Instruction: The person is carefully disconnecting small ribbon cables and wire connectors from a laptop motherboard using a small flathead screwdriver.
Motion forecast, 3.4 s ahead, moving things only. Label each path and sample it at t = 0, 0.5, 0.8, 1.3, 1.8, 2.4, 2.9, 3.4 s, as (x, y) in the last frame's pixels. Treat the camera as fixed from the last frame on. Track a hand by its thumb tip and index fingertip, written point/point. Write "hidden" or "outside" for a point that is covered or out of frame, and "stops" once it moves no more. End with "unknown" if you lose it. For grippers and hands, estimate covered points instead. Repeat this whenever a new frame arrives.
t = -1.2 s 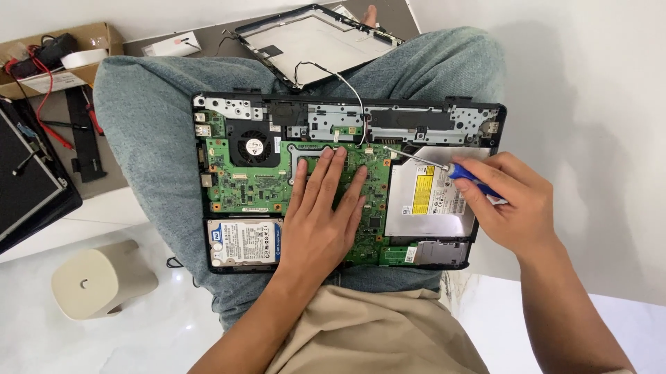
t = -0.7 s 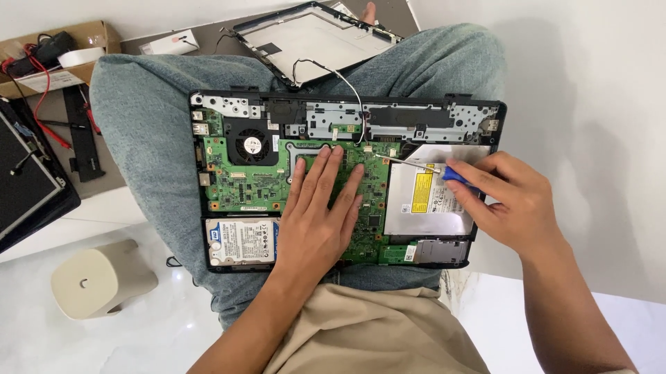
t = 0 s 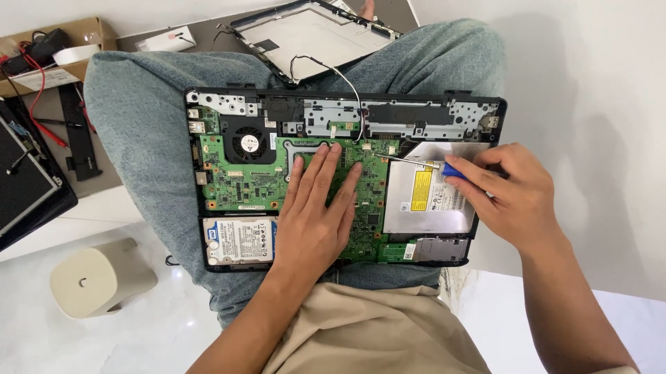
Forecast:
blue-handled flathead screwdriver: (439, 167) (440, 151) (438, 151) (438, 155) (440, 159) (451, 158) (456, 159) (436, 168)
left hand: (353, 192)/(361, 164) (353, 175)/(369, 153) (347, 174)/(367, 151) (348, 172)/(366, 152) (348, 173)/(366, 152) (350, 175)/(372, 154) (346, 174)/(372, 154) (341, 186)/(354, 168)
right hand: (452, 172)/(451, 161) (452, 158)/(449, 143) (453, 155)/(449, 141) (456, 161)/(447, 148) (456, 168)/(447, 151) (465, 167)/(461, 150) (469, 167)/(466, 148) (450, 175)/(449, 159)

